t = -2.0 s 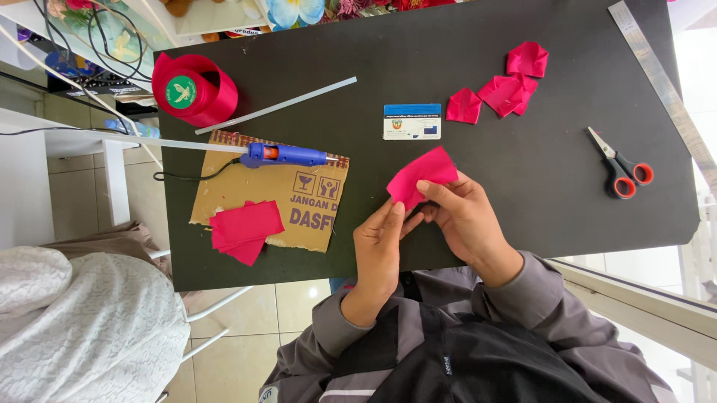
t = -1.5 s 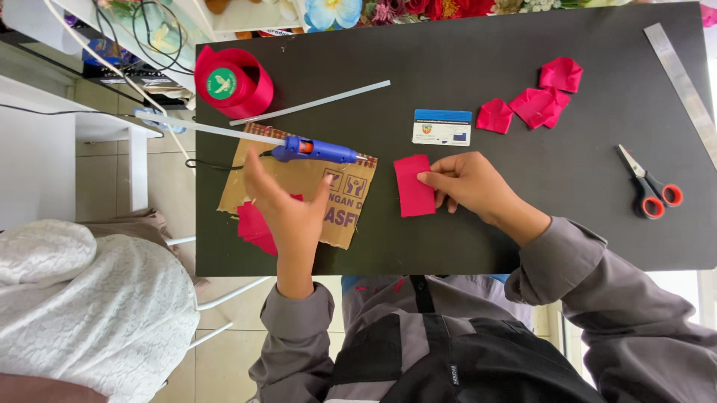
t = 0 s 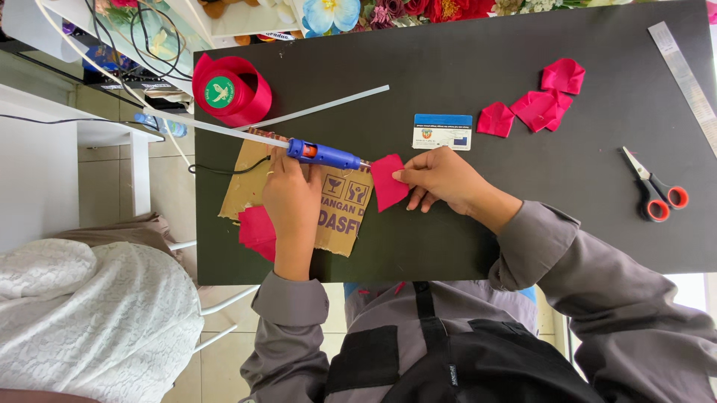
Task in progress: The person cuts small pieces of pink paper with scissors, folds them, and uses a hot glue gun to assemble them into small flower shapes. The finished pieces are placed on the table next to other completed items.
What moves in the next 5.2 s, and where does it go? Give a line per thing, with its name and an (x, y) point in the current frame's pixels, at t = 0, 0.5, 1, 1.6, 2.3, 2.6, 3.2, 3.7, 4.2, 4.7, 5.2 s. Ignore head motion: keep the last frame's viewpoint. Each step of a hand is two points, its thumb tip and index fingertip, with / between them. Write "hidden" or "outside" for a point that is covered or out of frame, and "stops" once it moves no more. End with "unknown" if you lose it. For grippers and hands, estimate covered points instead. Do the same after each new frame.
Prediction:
pink satin ribbon piece: (389, 182) (388, 182) (391, 182) (396, 189) (469, 208) (491, 230) (510, 272) (500, 247) (497, 234) (491, 226) (497, 223)
left hand: (315, 166)/(292, 153) (312, 166)/(292, 150) (320, 166)/(292, 145) (324, 165)/(290, 141) (454, 236)/(452, 214) (473, 232)/(475, 218) (488, 266)/(493, 256) (481, 243)/(485, 232) (487, 240)/(478, 219) (467, 231)/(465, 211) (475, 230)/(492, 220)
right hand: (398, 177)/(397, 183) (397, 176)/(395, 182) (401, 178)/(398, 184) (405, 182)/(402, 186) (481, 212)/(472, 223) (515, 235)/(513, 230) (667, 159)/(589, 163) (687, 227)/(693, 218) (527, 242)/(526, 233) (521, 235)/(521, 230) (520, 234)/(511, 228)

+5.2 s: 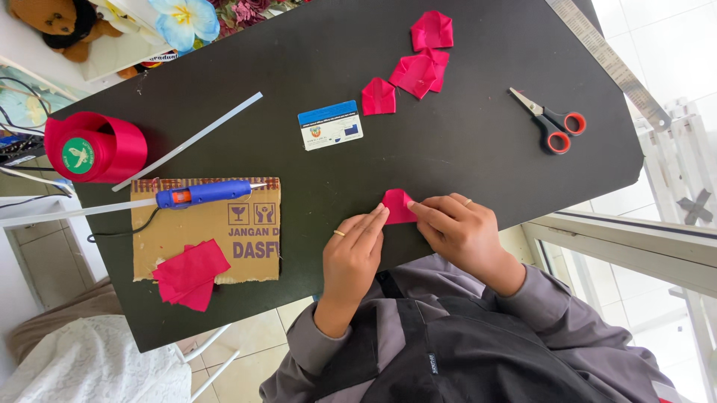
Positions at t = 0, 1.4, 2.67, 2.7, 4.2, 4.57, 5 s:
pink satin ribbon piece: (398, 207) (399, 201) (401, 196) (401, 196) (402, 194) stops
left hand: (378, 220)/(389, 207) (374, 220)/(388, 217) (386, 224)/(388, 229) (387, 224)/(389, 228) (391, 231)/(396, 228) stops
right hand: (425, 211)/(412, 209) (431, 209)/(417, 205) (430, 207)/(421, 204) (430, 207)/(421, 205) (427, 203)/(420, 198) (426, 195)/(420, 191) (407, 189)/(398, 194)

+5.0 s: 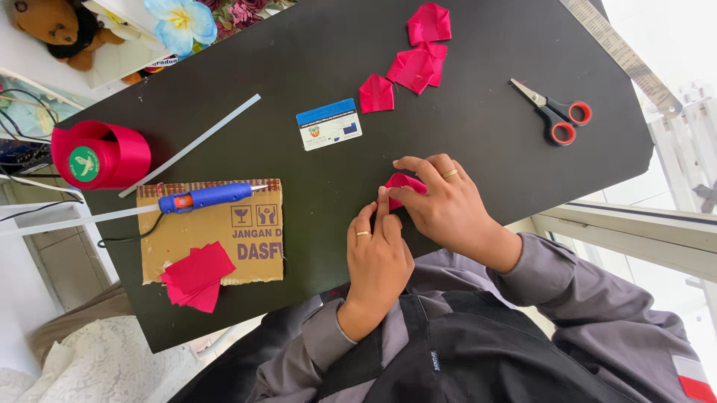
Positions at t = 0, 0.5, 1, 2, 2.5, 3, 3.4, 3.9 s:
pink satin ribbon piece: (402, 187) (399, 187) (405, 189) (402, 204) (397, 210) stops
left hand: (390, 231)/(395, 227) (383, 231)/(392, 232) (385, 225)/(393, 227) (383, 211)/(378, 190) (381, 216)/(388, 213) stops
right hand: (407, 187)/(398, 192) (404, 184)/(399, 190) (452, 180)/(432, 185) (417, 196)/(414, 194) (413, 209)/(408, 193) (409, 208)/(411, 190) (408, 198)/(417, 187) (407, 195)/(416, 191)

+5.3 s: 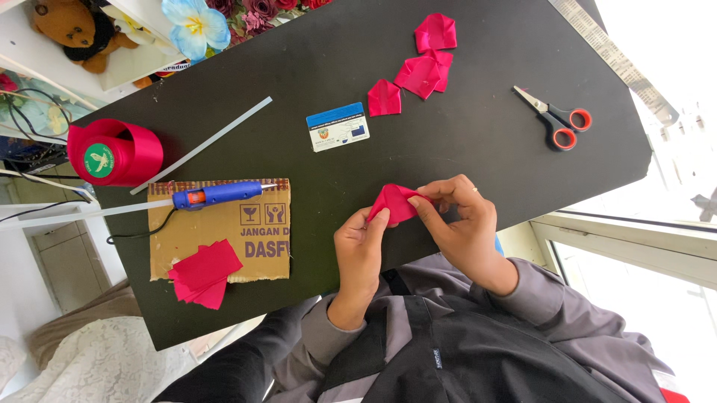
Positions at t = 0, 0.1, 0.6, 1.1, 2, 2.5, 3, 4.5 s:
pink satin ribbon piece: (394, 204) (394, 204) (399, 206) (402, 206) (389, 216) (373, 231) (376, 239) (317, 210)
left hand: (386, 210)/(393, 209) (386, 210)/(392, 210) (378, 210)/(394, 211) (393, 214)/(398, 212) (385, 221)/(377, 209) (361, 213)/(363, 208) (366, 218)/(367, 213) (300, 211)/(307, 204)
right hand: (414, 198)/(421, 193) (414, 200)/(420, 190) (415, 202)/(418, 185) (415, 204)/(419, 187) (380, 196)/(379, 197) (374, 208)/(369, 201) (381, 215)/(367, 216) (303, 200)/(301, 200)

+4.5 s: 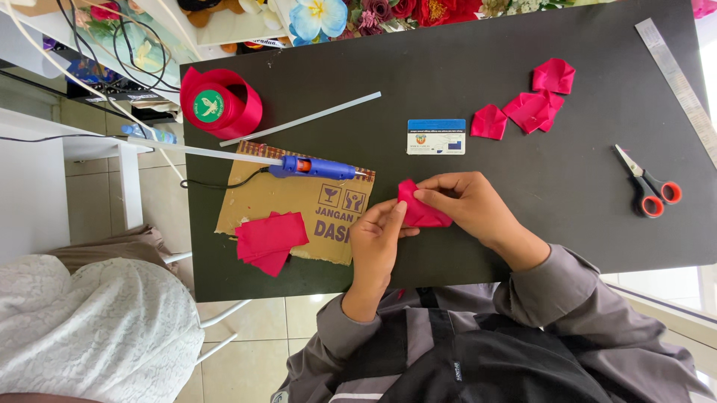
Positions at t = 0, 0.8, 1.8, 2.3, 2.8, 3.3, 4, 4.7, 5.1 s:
pink satin ribbon piece: (419, 207) (386, 189) (370, 172) stops
left hand: (400, 204)/(404, 199) (377, 216)/(366, 197) (371, 211)/(365, 190) (369, 212)/(363, 190) (369, 211)/(363, 188) (369, 210)/(362, 188) (368, 210)/(361, 189) (368, 211)/(361, 191) (308, 197)/(278, 177)
right hand: (414, 194)/(409, 194) (391, 191)/(385, 179) (374, 157)/(368, 158) (372, 159)/(368, 160) (371, 157)/(368, 157) (371, 158)/(368, 158) (370, 159)/(367, 159) (373, 162)/(371, 163) (375, 162)/(373, 163)

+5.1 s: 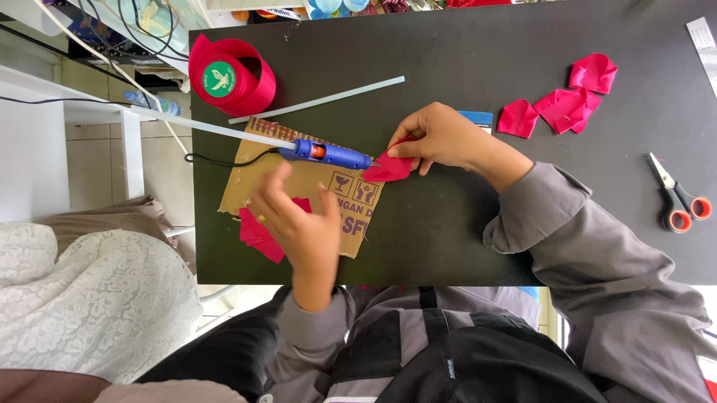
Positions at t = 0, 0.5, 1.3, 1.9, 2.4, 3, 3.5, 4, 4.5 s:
pink satin ribbon piece: (389, 168) (391, 167) (393, 164) (391, 166) (394, 168) (396, 169) (421, 182) (516, 235) (498, 227)
left hand: (319, 186)/(289, 162) (327, 158)/(295, 134) (322, 161)/(300, 138) (321, 159)/(299, 137) (321, 159)/(299, 137) (321, 158)/(298, 137) (332, 166)/(289, 135) (418, 232)/(421, 227) (485, 245)/(482, 245)
right hand: (394, 153)/(391, 153) (397, 153)/(393, 151) (397, 152)/(392, 150) (396, 151)/(393, 149) (400, 154)/(396, 152) (399, 156)/(396, 153) (435, 168)/(427, 164) (521, 221)/(516, 214) (487, 218)/(491, 205)

